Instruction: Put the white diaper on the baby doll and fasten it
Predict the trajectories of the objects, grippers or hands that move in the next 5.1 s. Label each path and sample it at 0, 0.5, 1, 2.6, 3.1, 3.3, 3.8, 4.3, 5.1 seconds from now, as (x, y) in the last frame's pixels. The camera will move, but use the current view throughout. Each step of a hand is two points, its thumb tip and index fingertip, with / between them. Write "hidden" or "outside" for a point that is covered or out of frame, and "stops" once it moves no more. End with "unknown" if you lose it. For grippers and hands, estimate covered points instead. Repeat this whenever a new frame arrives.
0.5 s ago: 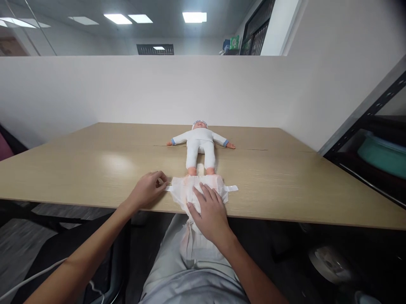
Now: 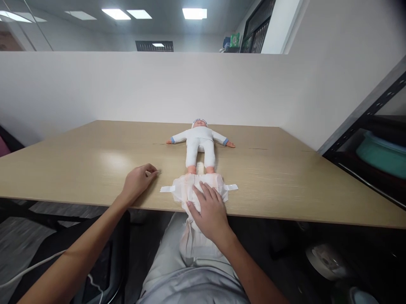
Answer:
baby doll in white outfit: (200, 139) (200, 139) (200, 139) (199, 128) (198, 129) (196, 129) (195, 134) (196, 140) (196, 153)
white diaper: (200, 207) (201, 208) (198, 208) hidden hidden hidden (192, 155) (192, 155) (194, 159)
left hand: (159, 172)/(156, 174) (181, 179)/(178, 180) (190, 168)/(214, 167) (200, 132)/(204, 123) (199, 132)/(204, 124) (198, 132)/(203, 124) (199, 139)/(204, 132) (183, 155)/(186, 150) (181, 169)/(186, 162)

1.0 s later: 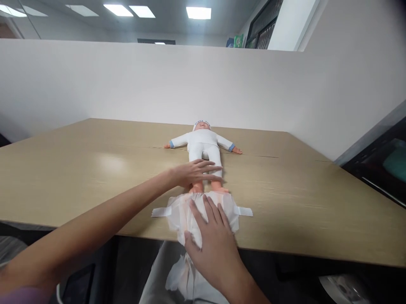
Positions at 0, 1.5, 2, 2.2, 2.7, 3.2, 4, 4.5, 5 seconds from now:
baby doll in white outfit: (203, 144) (204, 133) (202, 133) (201, 133) (198, 138) (199, 145) (199, 160) stops
white diaper: (202, 236) hidden hidden hidden (195, 165) (195, 165) (197, 168) (199, 154) (200, 148)
left hand: (192, 179)/(221, 180) (207, 139)/(212, 127) (206, 138)/(211, 128) (204, 138)/(211, 128) (205, 148)/(212, 138) (184, 165)/(187, 159) (181, 182)/(187, 172) (189, 142)/(190, 145) (196, 131)/(194, 136)

